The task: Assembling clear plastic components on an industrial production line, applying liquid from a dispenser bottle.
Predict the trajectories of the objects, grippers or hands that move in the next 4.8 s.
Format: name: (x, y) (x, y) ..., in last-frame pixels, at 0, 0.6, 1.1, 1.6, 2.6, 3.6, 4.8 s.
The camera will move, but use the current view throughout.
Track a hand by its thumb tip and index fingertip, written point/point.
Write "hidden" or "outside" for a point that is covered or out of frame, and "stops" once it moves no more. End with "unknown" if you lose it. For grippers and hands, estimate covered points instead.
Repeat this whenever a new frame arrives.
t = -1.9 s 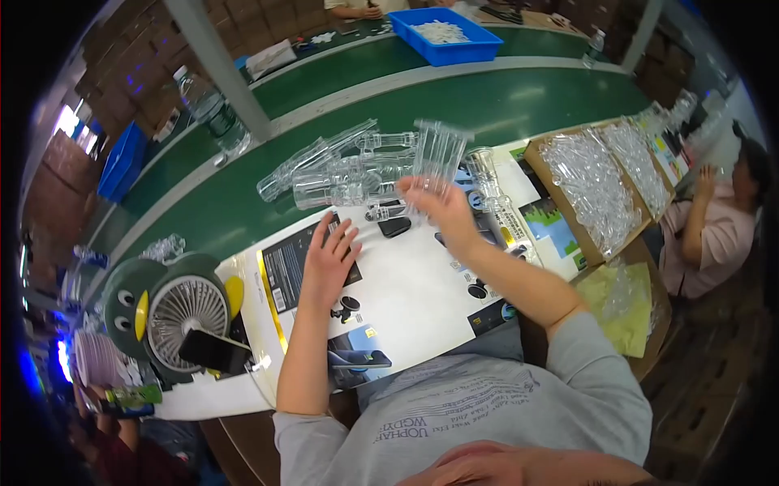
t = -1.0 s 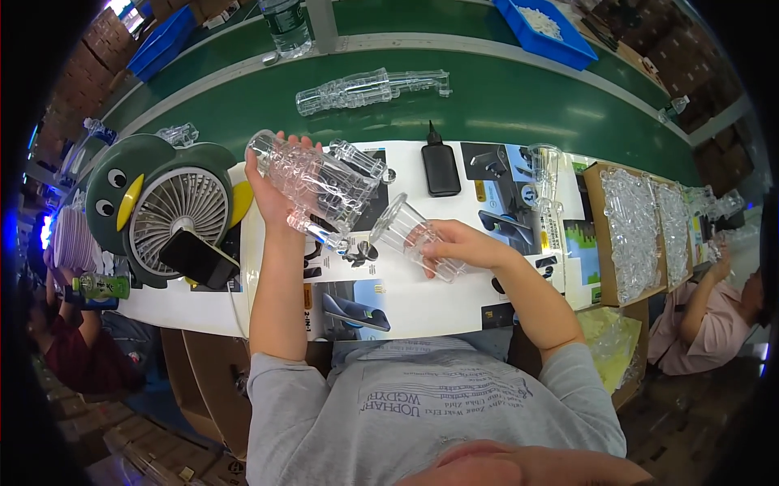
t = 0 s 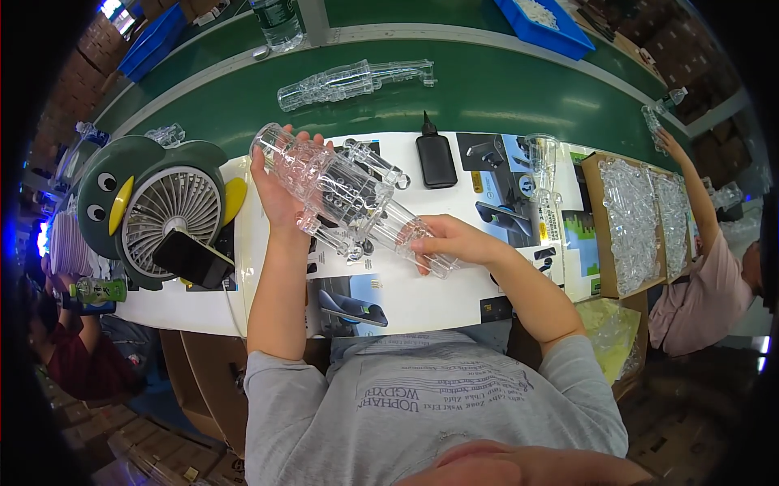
clear plastic body with side tubes: (324, 186) (320, 188) (380, 171) (382, 173) (378, 184) (367, 199) (386, 144)
clear plastic flared base: (411, 237) (411, 237) (439, 222) (440, 221) (440, 235) (453, 211) (440, 141)
left hand: (255, 147)/(289, 129) (251, 150)/(287, 126) (362, 181)/(327, 109) (394, 184)/(352, 107) (406, 201)/(354, 109) (330, 225)/(323, 146) (337, 167)/(321, 140)
right hand: (412, 246)/(402, 247) (412, 246)/(400, 244) (421, 256)/(422, 195) (418, 247)/(418, 195) (416, 259)/(411, 215) (455, 213)/(462, 182) (446, 168)/(428, 115)

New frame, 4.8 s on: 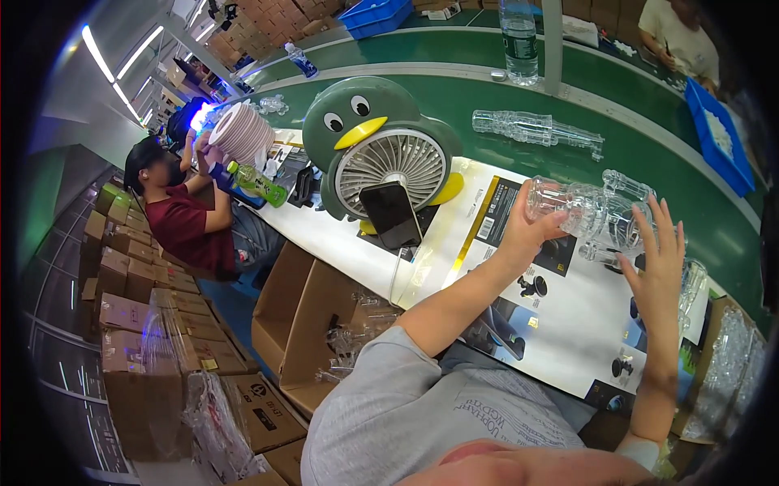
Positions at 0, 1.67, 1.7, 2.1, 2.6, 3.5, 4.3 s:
clear plastic body with side tubes: (590, 214) (664, 184) (664, 183) (675, 182) (665, 177) stops
clear plastic flared base: (637, 233) (697, 208) (698, 207) (706, 210) stops
clear plastic flared base: (691, 284) (691, 284) (691, 284) (691, 284) (696, 303) (579, 228) (575, 232)
black dispenser bottle: (625, 243) (625, 243) (625, 243) (625, 243) (625, 243) (616, 248) (667, 257)
left hand: (561, 214)/(552, 185) (543, 207)/(544, 197) (541, 208)/(542, 198) (544, 208)/(546, 200) (549, 213)/(551, 203) (570, 233)/(581, 216) (579, 233)/(584, 219)
right hand: (630, 257)/(638, 210) (684, 220)/(687, 184) (682, 219)/(684, 184) (687, 229)/(689, 208) (688, 277)/(688, 274) (625, 243)/(603, 227) (683, 255)/(673, 242)

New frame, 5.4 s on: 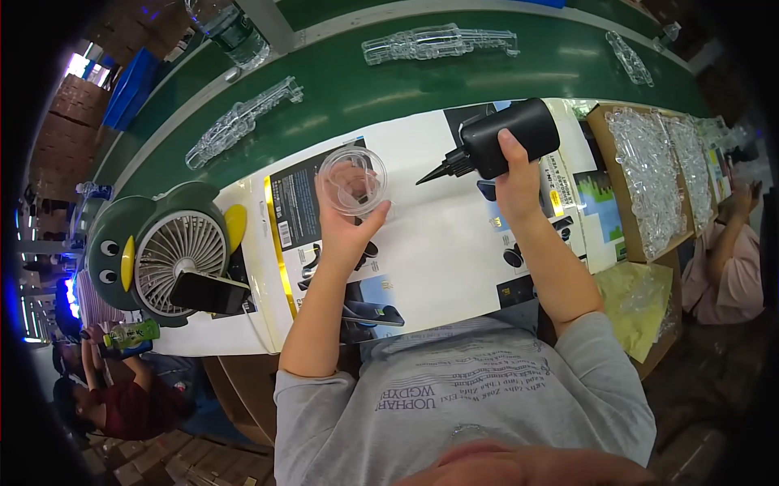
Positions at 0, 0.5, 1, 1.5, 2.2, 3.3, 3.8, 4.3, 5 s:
clear plastic flared base: (353, 181) (346, 191) (363, 197) (364, 197) (356, 194) (366, 197) (367, 199) (368, 199) (376, 203)
black dispenser bottle: (505, 139) (506, 160) (498, 185) (499, 188) (496, 173) (494, 180) (496, 179) (498, 175) (503, 167)
left hand: (388, 206)/(350, 165) (377, 199)/(343, 171) (389, 197)/(360, 169) (387, 198)/(359, 168) (379, 194)/(352, 168) (385, 196)/(359, 169) (386, 197)/(360, 168) (386, 198)/(361, 171) (391, 202)/(372, 173)
right hand: (501, 135)/(497, 120) (485, 164)/(492, 140) (474, 191)/(477, 169) (473, 196)/(476, 170) (466, 177)/(471, 165) (475, 180)/(471, 170) (473, 187)/(474, 162) (474, 178)/(476, 156) (485, 165)/(485, 153)

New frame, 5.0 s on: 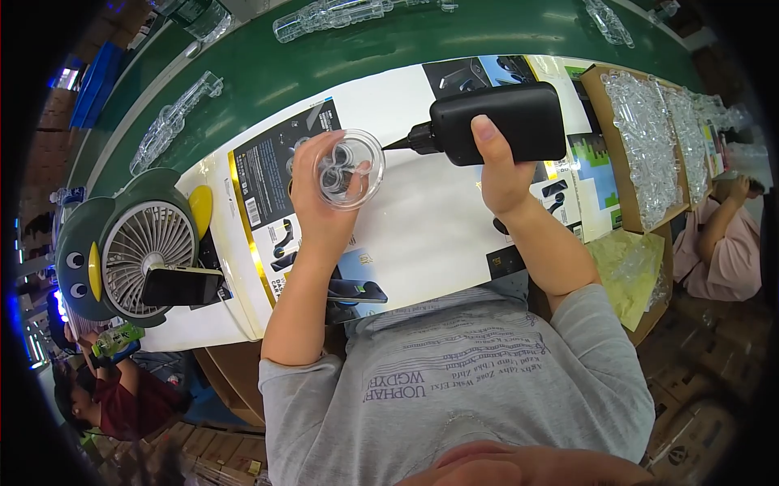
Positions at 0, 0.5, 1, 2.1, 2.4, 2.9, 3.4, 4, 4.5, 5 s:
clear plastic flared base: (348, 169) (357, 171) (354, 167) (341, 152) (342, 154) (345, 154) (345, 159) (347, 158) (349, 168) (354, 187)
black dispenser bottle: (494, 125) (500, 121) (502, 120) (498, 122) (498, 121) (502, 118) (503, 117) stops
left hand: (364, 167)/(341, 137) (368, 173)/(352, 137) (358, 179)/(335, 143) (341, 173)/(319, 130) (343, 175)/(321, 129) (340, 172)/(316, 132) (332, 169)/(329, 134) (333, 170)/(328, 133) (333, 174)/(334, 138) (334, 186)/(348, 155)

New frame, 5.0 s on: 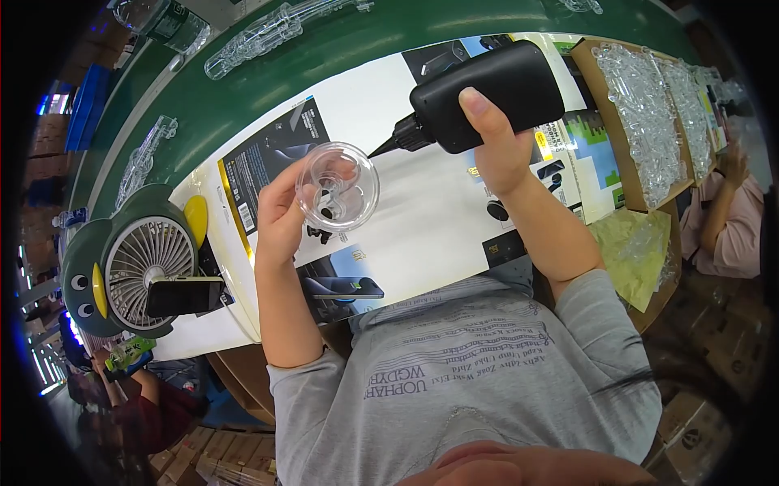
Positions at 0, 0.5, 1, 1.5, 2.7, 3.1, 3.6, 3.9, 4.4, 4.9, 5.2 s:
clear plastic flared base: (337, 186) (347, 207) (351, 218) (356, 233) (366, 234) (351, 200) (324, 157) outside outside (419, 41) (348, 217)
black dispenser bottle: (484, 97) (482, 102) (479, 106) (475, 115) (468, 92) (392, 93) stops
clear plastic body with side tubes: (581, 5) (581, 5) (581, 5) (581, 5) (581, 5) (581, 5) (581, 5) (581, 5) outside (340, 16) (278, 149)
left hand: (316, 187)/(329, 154) (330, 202)/(349, 173) (331, 209)/(360, 187) (341, 218)/(376, 206) (355, 218)/(381, 214) (335, 186)/(356, 165) (309, 184)/(265, 125) (261, 160)/(255, 128) (280, 158)/(278, 128) (273, 148)/(289, 123) (229, 157)/(265, 135)

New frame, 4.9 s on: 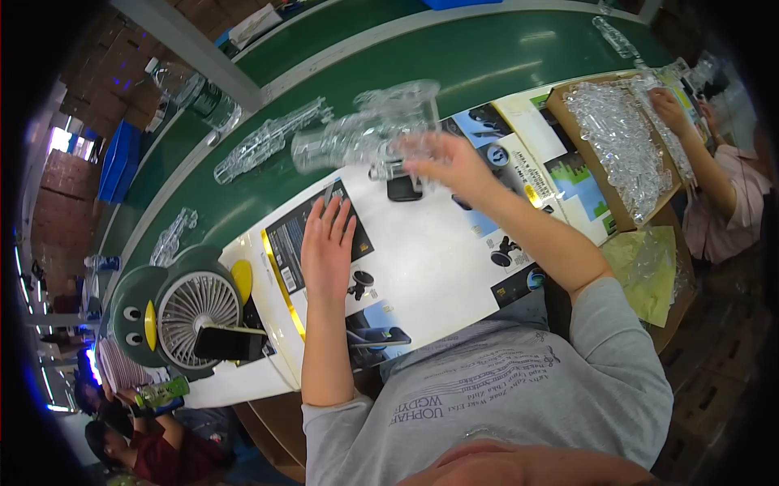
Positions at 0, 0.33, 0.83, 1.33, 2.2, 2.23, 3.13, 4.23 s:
clear plastic flared base: (417, 128) (377, 274) (400, 241) (400, 252) (408, 235) (412, 230) (426, 245) (437, 95)
clear plastic body with side tubes: (363, 137) (325, 219) (294, 252) (300, 252) (312, 257) (315, 259) (319, 271) (368, 55)
left hand: (312, 220)/(323, 200) (274, 226)/(302, 210) (232, 250)/(253, 219) (232, 254)/(253, 217) (268, 257)/(261, 217) (283, 260)/(265, 213) (334, 296)/(269, 218) (307, 213)/(305, 203)
right hand: (412, 168)/(404, 143) (409, 265)/(374, 246) (402, 253)/(400, 252) (403, 265)/(402, 263) (426, 263)/(399, 222) (427, 259)/(403, 215) (415, 277)/(396, 236) (447, 134)/(448, 93)

